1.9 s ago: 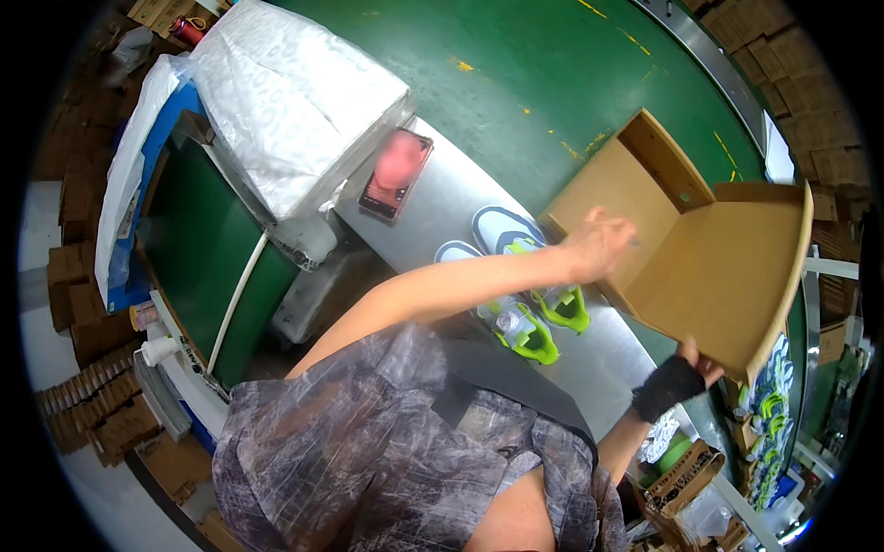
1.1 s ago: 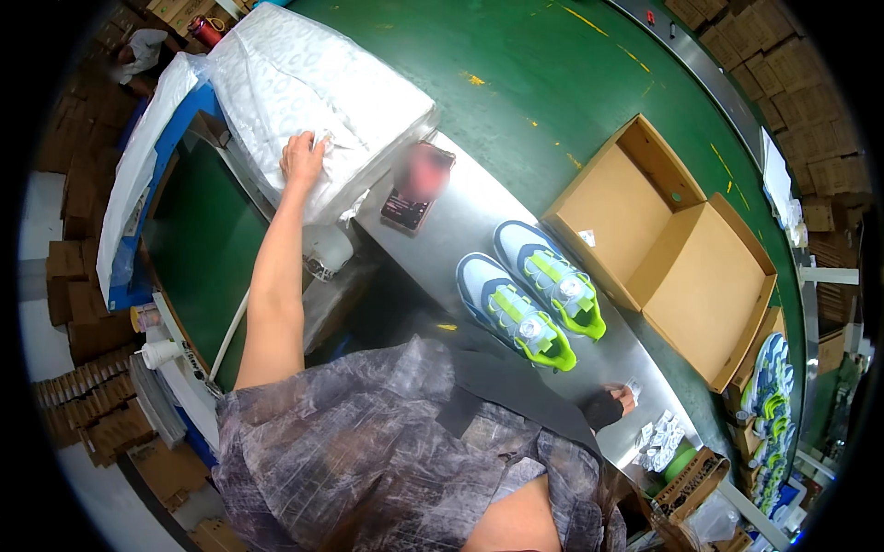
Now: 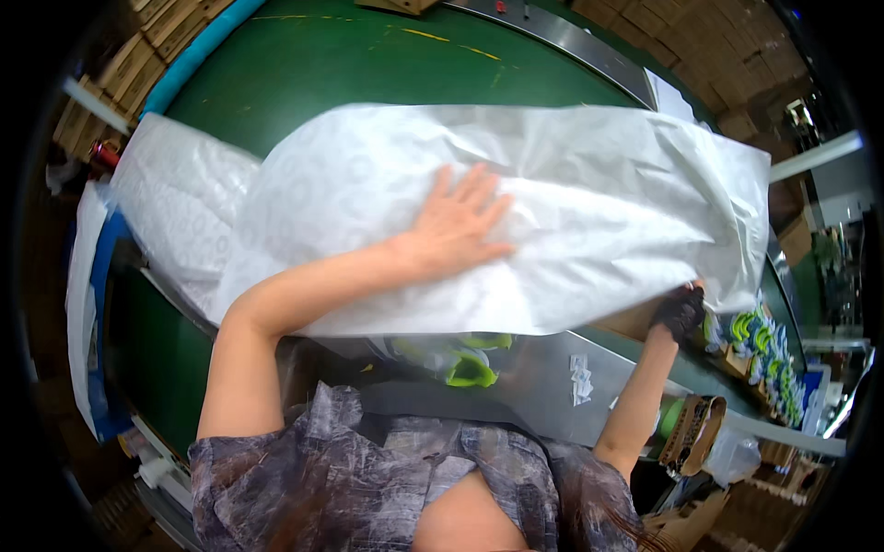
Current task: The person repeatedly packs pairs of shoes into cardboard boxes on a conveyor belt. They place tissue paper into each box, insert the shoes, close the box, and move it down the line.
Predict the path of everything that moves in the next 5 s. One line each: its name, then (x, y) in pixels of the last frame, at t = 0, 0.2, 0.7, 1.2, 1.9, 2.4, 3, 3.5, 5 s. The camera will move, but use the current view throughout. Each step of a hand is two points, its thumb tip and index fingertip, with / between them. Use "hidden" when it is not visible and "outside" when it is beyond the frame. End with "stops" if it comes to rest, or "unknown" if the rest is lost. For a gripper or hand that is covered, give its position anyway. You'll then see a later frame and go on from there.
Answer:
brown cardboard shoe box: (628, 320) (628, 320) (628, 320) (628, 320) (628, 320) (628, 320) (628, 320) (628, 320) (478, 289)
white patterned tissue sheet: (497, 214) (522, 218) (546, 214) (560, 206) (524, 176) (513, 181) (508, 172) (508, 172) hidden
blue and lime sneaker: (445, 362) (445, 362) (445, 362) (414, 334) (482, 190) hidden hidden hidden hidden
blue and lime sneaker: (477, 341) (477, 341) (477, 341) (477, 341) (477, 341) (477, 341) (406, 249) (462, 183) hidden
left hand: (507, 246)/(506, 197) (453, 214)/(461, 175) (367, 156)/(351, 156) (394, 166)/(395, 159) (376, 105)/(383, 110) (460, 229)/(474, 193) (398, 295)/(421, 231) (472, 182)/(459, 189) (458, 173)/(447, 164)
right hand: (698, 278)/(695, 278) (708, 336)/(704, 334) (685, 361)/(677, 368) (437, 362)/(448, 332) (508, 197)/(522, 202) (583, 258)/(617, 252) (424, 296)/(430, 273) (492, 289)/(496, 286) (503, 387)/(507, 371)

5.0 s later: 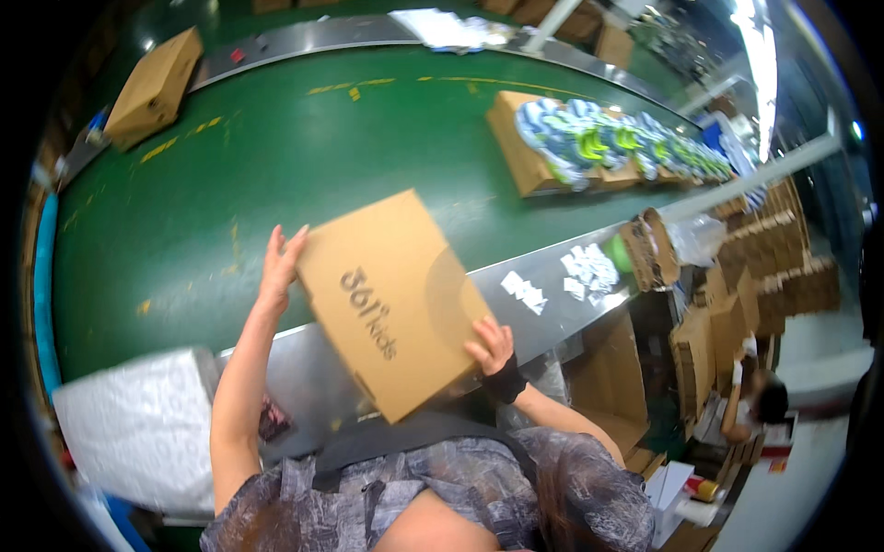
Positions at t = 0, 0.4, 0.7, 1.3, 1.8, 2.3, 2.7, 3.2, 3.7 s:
brown cardboard shoe box: (391, 304) (403, 309) (400, 311) (396, 272) (152, 479) outside stops
blue and lime sneaker: hidden (545, 149) (545, 149) (545, 149) (545, 149) (545, 149) (545, 149) (541, 153) (436, 350)
blue and lime sneaker: hidden hidden hidden hidden hidden hidden (574, 135) (546, 127) (457, 297)
small white sachet: hidden hidden hidden hidden (524, 283) (458, 325) (404, 337) (377, 367) (404, 248)
left hand: (301, 233)/(287, 231) (320, 225)/(326, 234) (307, 232)/(311, 244) (301, 278)/(329, 269) outside/(183, 538) (401, 355)/(397, 347) (399, 332)/(403, 336) (371, 362)/(375, 365) (400, 249)/(393, 242)
right hand: (476, 355)/(468, 342) (479, 351)/(473, 341) (481, 349)/(475, 337) (487, 256)/(483, 212) (527, 281)/(528, 267) (476, 323)/(467, 311) (527, 222)/(537, 196) (559, 158)/(563, 138) (497, 333)/(488, 331)

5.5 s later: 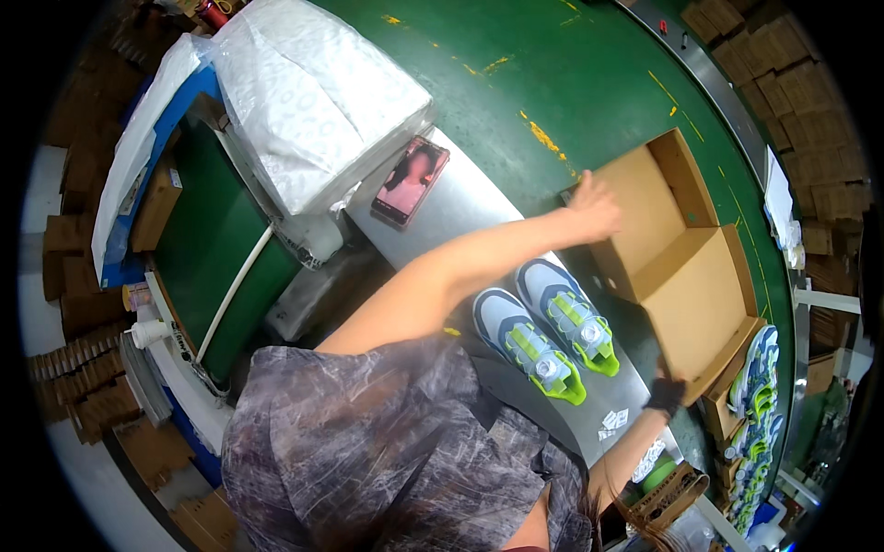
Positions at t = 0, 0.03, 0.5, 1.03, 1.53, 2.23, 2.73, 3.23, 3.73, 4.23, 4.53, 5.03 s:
brown cardboard shoe box: (670, 262) (663, 259) (659, 248) (631, 228) (646, 220) (646, 220) (646, 220) (646, 220) (646, 220) (646, 220) (646, 220) (654, 204)
white patterned tissue sheet: (318, 103) (318, 103) (318, 103) (295, 91) (529, 86) (643, 214) (655, 235) (699, 247) (660, 234) (643, 218) stops
blue and lime sneaker: (528, 345) (528, 345) (528, 345) (528, 345) (528, 345) (528, 345) (528, 352) (655, 221) hidden hidden hidden hidden
blue and lime sneaker: (568, 316) (568, 316) (568, 316) (568, 316) (568, 316) (568, 316) (568, 316) (568, 316) (568, 316) (581, 332) (612, 258) (609, 199)
left hand: (617, 229)/(607, 215) (608, 227)/(599, 212) (354, 119)/(351, 110) (289, 90)/(281, 96) (675, 73)/(661, 78) (525, 113)/(510, 83) (543, 154)/(540, 158) (563, 147)/(564, 146) (584, 210)/(598, 191) (547, 310)/(583, 279) (557, 262)/(578, 232) (609, 205)/(589, 218)
right hand: (690, 368)/(688, 356) (680, 363)/(673, 351) (612, 253)/(630, 234) (559, 246)/(553, 223) (572, 171)/(596, 172) (704, 413)/(706, 419) (531, 402)/(544, 392) (641, 239)/(637, 256) (638, 290)/(655, 286) (605, 365)/(595, 358) (609, 347)/(622, 322) (622, 298)/(620, 293)

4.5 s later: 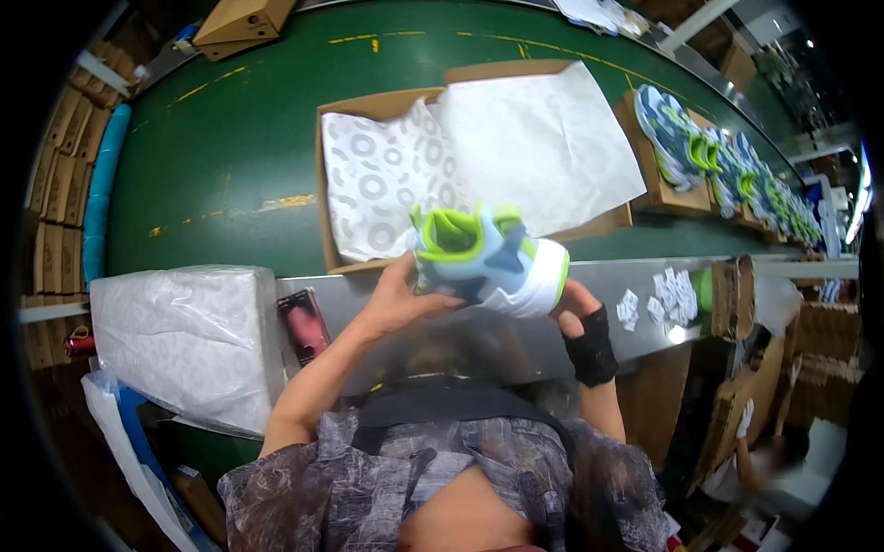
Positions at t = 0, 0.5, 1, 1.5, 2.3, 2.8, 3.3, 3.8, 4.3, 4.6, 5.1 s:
brown cardboard shoe box: (463, 168) (476, 166) (416, 175) (382, 204) (253, 536) stops
brown cardboard shoe box: (660, 163) (660, 163) (660, 163) (660, 163) (660, 163) (660, 163) (660, 163) (660, 163) (629, 154) (609, 154) (526, 150)
blue and lime sneaker: (483, 259) (448, 180) hidden hidden hidden hidden hidden hidden hidden hidden hidden
blue and lime sneaker: (670, 138) (670, 138) (670, 138) (670, 138) (670, 138) (670, 138) (653, 131) (548, 309) (516, 348) stops
blue and lime sneaker: hidden hidden hidden hidden hidden hidden (678, 124) (558, 245) (511, 299) stops
left hand: (452, 296)/(445, 251) (453, 181)/(451, 201) (374, 194)/(376, 200) (314, 191)/(354, 183) (265, 458)/(273, 438) (455, 326)/(467, 340) (447, 326)/(461, 343) (526, 251)/(511, 230) (578, 260)/(545, 268) (622, 258)/(605, 206) (487, 258)/(471, 251)
right hand: (554, 314)/(548, 278) (535, 243)/(531, 236) (494, 260)/(481, 226) (543, 210)/(542, 154) (515, 311)/(524, 276) (628, 237)/(643, 210) (661, 157)/(670, 137) (602, 320)/(605, 298) (642, 209)/(641, 175) (667, 209)/(679, 187) (622, 307)/(626, 299)

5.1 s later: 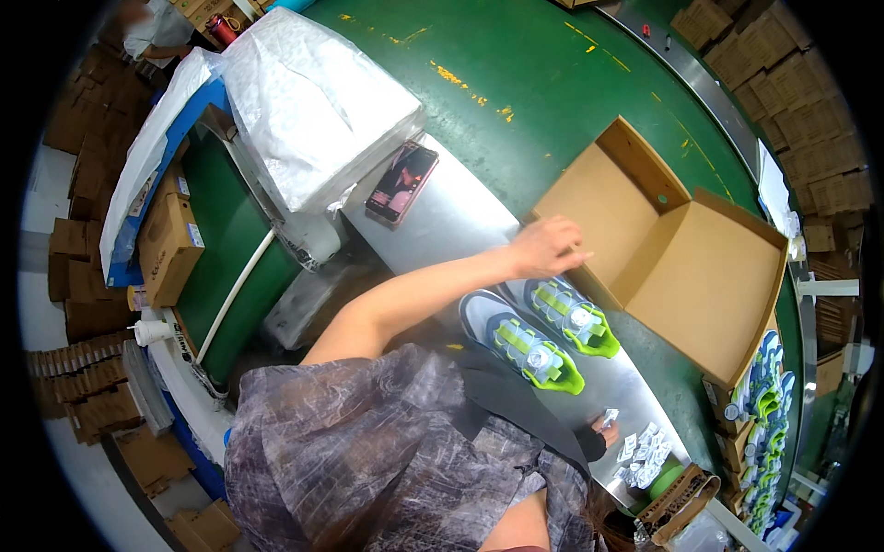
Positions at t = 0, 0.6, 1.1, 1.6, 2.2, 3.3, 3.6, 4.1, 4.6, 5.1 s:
brown cardboard shoe box: (660, 251) (660, 251) (655, 259) (644, 218) stops
white patterned tissue sheet: (318, 103) (320, 94) (312, 82) (591, 129) (689, 231) (673, 227) (688, 234) (662, 227) (637, 208) (637, 208)
blue and lime sneaker: (522, 342) (522, 342) (522, 342) (522, 342) (522, 342) (670, 231) hidden hidden hidden hidden
blue and lime sneaker: (566, 312) (566, 312) (566, 312) (566, 312) (566, 312) (566, 312) (566, 312) (566, 312) (554, 273) (602, 187)
small white sachet: (609, 417) (664, 258) (603, 156) hidden hidden hidden hidden hidden hidden hidden
left hand: (581, 257)/(574, 244) (341, 133)/(332, 134) (277, 37)/(294, 44) (738, 250)/(764, 183) (551, 123)/(529, 108) (523, 146)/(524, 143) (616, 211)/(620, 203) (565, 231)/(590, 201) (518, 296)/(557, 252) (612, 188)/(593, 193)
right hand: (601, 426)/(610, 424) (640, 288)/(662, 266) (577, 285)/(584, 256) (756, 244)/(757, 237) (745, 418)/(740, 416) (665, 252)/(667, 261) (564, 224)/(568, 214) (602, 309)/(623, 301) (554, 300)/(587, 268) (592, 306)/(606, 298)

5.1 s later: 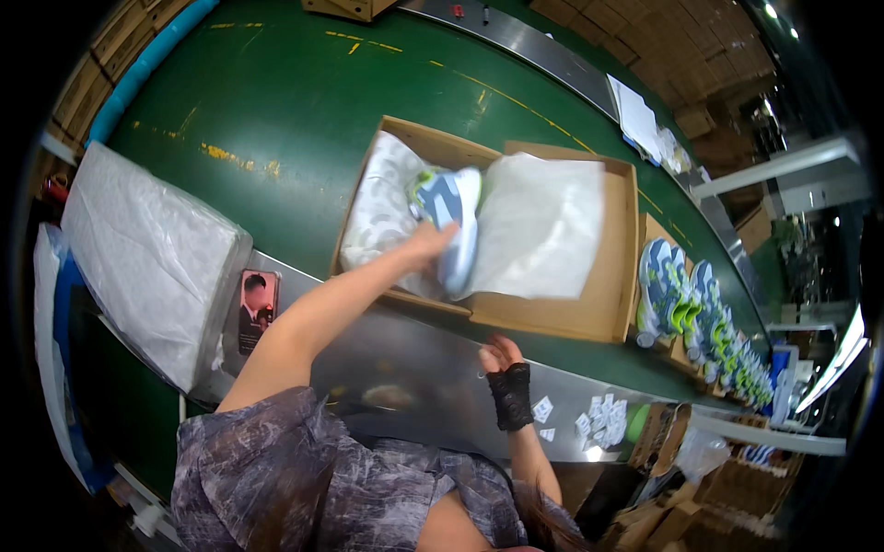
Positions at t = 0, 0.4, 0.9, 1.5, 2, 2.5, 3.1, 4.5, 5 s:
brown cardboard shoe box: (486, 235) (491, 226) (443, 232) (160, 310) (156, 458) (156, 458) hidden hidden hidden
brown cardboard shoe box: (659, 290) (659, 290) (659, 290) (659, 290) (659, 290) (659, 290) (659, 290) (584, 292) (506, 255)
blue and lime sneaker: (449, 225) (475, 219) hidden hidden hidden hidden hidden hidden hidden
pair of blue and lime sneakers: (666, 293) (666, 293) (666, 293) (666, 293) (666, 293) (666, 293) (639, 297) (432, 373) (432, 373)
small white sachet: hidden hidden hidden hidden (537, 398) (475, 387) (413, 357) (510, 305) (399, 285)
left hand: (459, 223)/(443, 229) (398, 200)/(410, 210) (398, 205)/(414, 217) (127, 381)/(132, 348) (296, 337)/(315, 329) (483, 390)/(484, 393) (417, 357)/(419, 366) (512, 313)/(509, 304) (287, 265)/(287, 258)
right hand: (482, 356)/(493, 338) (511, 322)/(526, 303) (494, 330)/(489, 284) (485, 393)/(494, 372) (535, 404)/(542, 394) (512, 401)/(518, 384) (625, 329)/(641, 317) (600, 374)/(599, 363) (528, 404)/(528, 403)

